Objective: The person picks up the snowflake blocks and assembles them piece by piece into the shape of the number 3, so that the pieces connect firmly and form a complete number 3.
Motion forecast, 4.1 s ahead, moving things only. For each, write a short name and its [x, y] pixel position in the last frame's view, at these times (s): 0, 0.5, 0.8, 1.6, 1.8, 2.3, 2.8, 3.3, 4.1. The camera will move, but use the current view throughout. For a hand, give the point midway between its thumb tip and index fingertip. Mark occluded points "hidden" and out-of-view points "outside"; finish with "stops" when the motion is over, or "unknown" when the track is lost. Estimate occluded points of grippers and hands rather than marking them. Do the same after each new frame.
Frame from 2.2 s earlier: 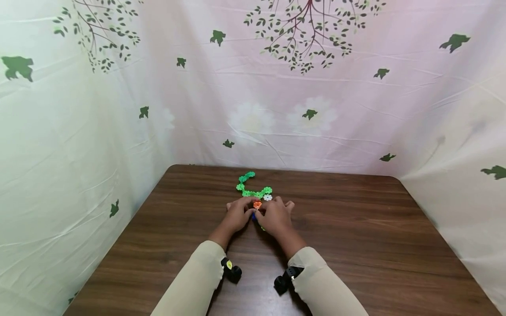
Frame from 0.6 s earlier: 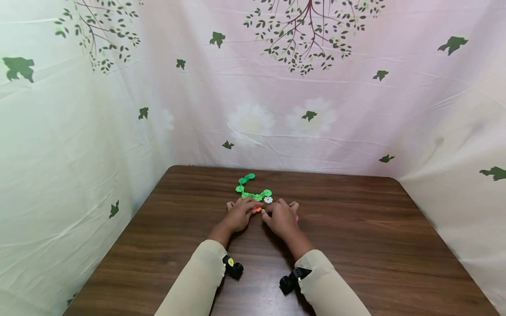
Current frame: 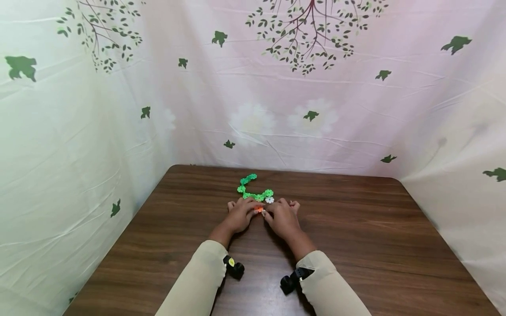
multicolored snowflake block chain: [259, 212] [260, 211] [261, 211] [272, 220] [269, 221] [268, 221] [274, 220] [269, 214] [274, 217]
white snowflake block: [270, 200] [270, 200] [270, 200] [270, 200] [270, 200] [270, 200] [270, 200] [271, 201] [285, 203]
left hand: [265, 209] [267, 211] [266, 210] [262, 210] [259, 208] [259, 203] [284, 213] [288, 214] [289, 216]
right hand: [268, 215] [267, 213] [267, 210] [282, 203] [294, 201] [287, 203] [284, 199] [281, 201] [289, 204]

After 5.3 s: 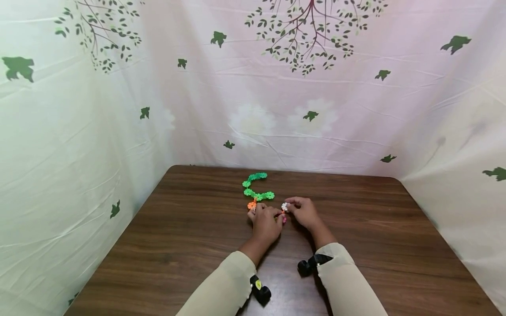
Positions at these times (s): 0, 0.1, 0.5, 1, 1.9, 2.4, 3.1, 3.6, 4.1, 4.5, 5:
green snowflake block chain: [249, 192] [249, 192] [249, 192] [249, 192] [249, 192] [249, 192] [250, 191] [251, 192] [254, 194] [258, 195] [266, 193]
multicolored snowflake block chain: [274, 217] [274, 217] [274, 217] [273, 217] [274, 217] [272, 215] [265, 219] [264, 220] [266, 223] [270, 228] [276, 214]
white snowflake block: [285, 206] [285, 207] [284, 208] [284, 209] [284, 209] [283, 208] [283, 208] [283, 208] [285, 211] [290, 216] [297, 213]
left hand: [288, 216] [287, 216] [286, 215] [286, 216] [286, 215] [284, 211] [252, 191] [255, 193] [257, 195] [258, 196] [263, 196]
right hand: [291, 205] [291, 206] [290, 208] [289, 210] [290, 209] [292, 204] [287, 195] [278, 194] [277, 197] [282, 200] [288, 197]

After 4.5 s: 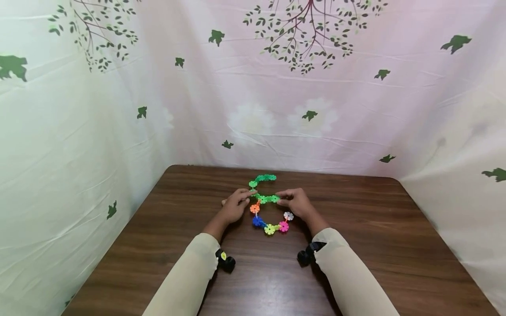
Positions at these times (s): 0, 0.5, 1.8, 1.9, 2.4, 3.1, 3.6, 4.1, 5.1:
green snowflake block chain: [257, 195] [265, 193] [269, 204] [269, 204] [271, 207] [275, 204] [278, 205] [280, 206] [282, 209]
multicolored snowflake block chain: [269, 228] [275, 215] [268, 155] [269, 155] [267, 156] [269, 154] [273, 158] [271, 159] [266, 165]
white snowflake block: [289, 216] [296, 213] [291, 167] [291, 168] [288, 169] [283, 163] [282, 166] [274, 169] [260, 177]
left hand: [256, 197] [261, 196] [270, 198] [270, 197] [269, 192] [273, 191] [278, 196] [274, 192] [276, 189]
right hand: [281, 200] [287, 197] [293, 185] [294, 185] [294, 186] [287, 184] [284, 185] [283, 186] [281, 196]

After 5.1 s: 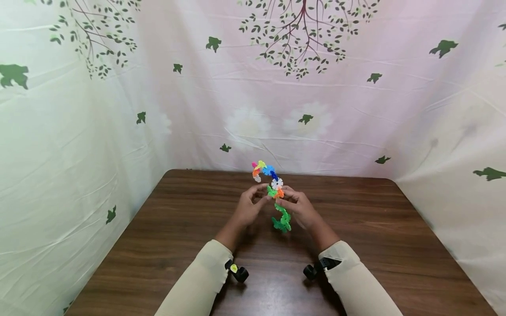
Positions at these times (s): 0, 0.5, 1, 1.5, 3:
green snowflake block chain: [280, 209] [282, 209] [287, 203] [288, 205] [289, 217]
multicolored snowflake block chain: [263, 167] [274, 161] [275, 157] [276, 158] [279, 183]
white snowflake block: [258, 178] [255, 175] [255, 173] [258, 175] [262, 194]
left hand: [273, 191] [270, 190] [269, 190] [269, 189] [273, 203]
right hand: [278, 197] [281, 198] [286, 191] [286, 193] [288, 208]

